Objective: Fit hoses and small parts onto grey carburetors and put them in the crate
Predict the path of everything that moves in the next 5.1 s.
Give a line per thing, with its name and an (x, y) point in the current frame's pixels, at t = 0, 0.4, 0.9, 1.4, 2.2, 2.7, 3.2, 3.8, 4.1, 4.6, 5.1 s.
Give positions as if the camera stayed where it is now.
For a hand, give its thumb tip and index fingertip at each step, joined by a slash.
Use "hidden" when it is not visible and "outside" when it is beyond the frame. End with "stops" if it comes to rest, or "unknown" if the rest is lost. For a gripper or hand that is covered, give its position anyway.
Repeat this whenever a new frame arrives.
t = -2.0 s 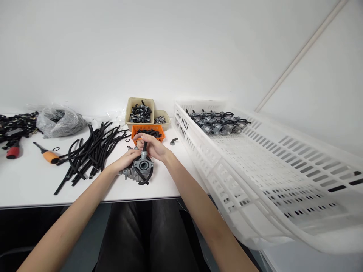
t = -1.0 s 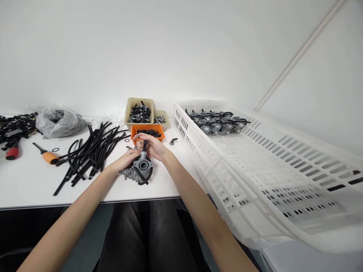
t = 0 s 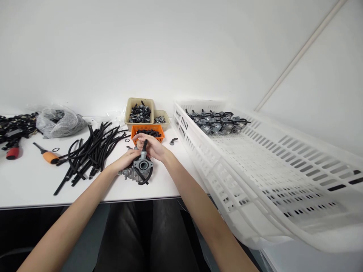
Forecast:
right hand: (138, 138)/(135, 140) (138, 141)/(133, 140) (137, 144)/(133, 140) (140, 134)/(135, 137) (143, 133)/(140, 133) (140, 134)/(139, 135) (138, 135)/(139, 138) (139, 143)/(137, 138) (147, 144)/(145, 140) (152, 132)/(152, 140) (147, 130)/(149, 141)

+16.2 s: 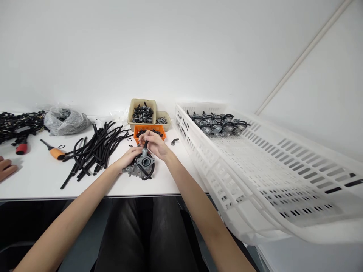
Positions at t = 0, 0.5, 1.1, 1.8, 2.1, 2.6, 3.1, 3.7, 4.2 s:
right hand: (144, 138)/(147, 139) (145, 134)/(147, 137) (144, 131)/(145, 138) (147, 129)/(147, 136) (149, 128)/(148, 136) (147, 131)/(150, 137) (146, 132)/(150, 137) (150, 130)/(147, 136) (150, 134)/(148, 136)

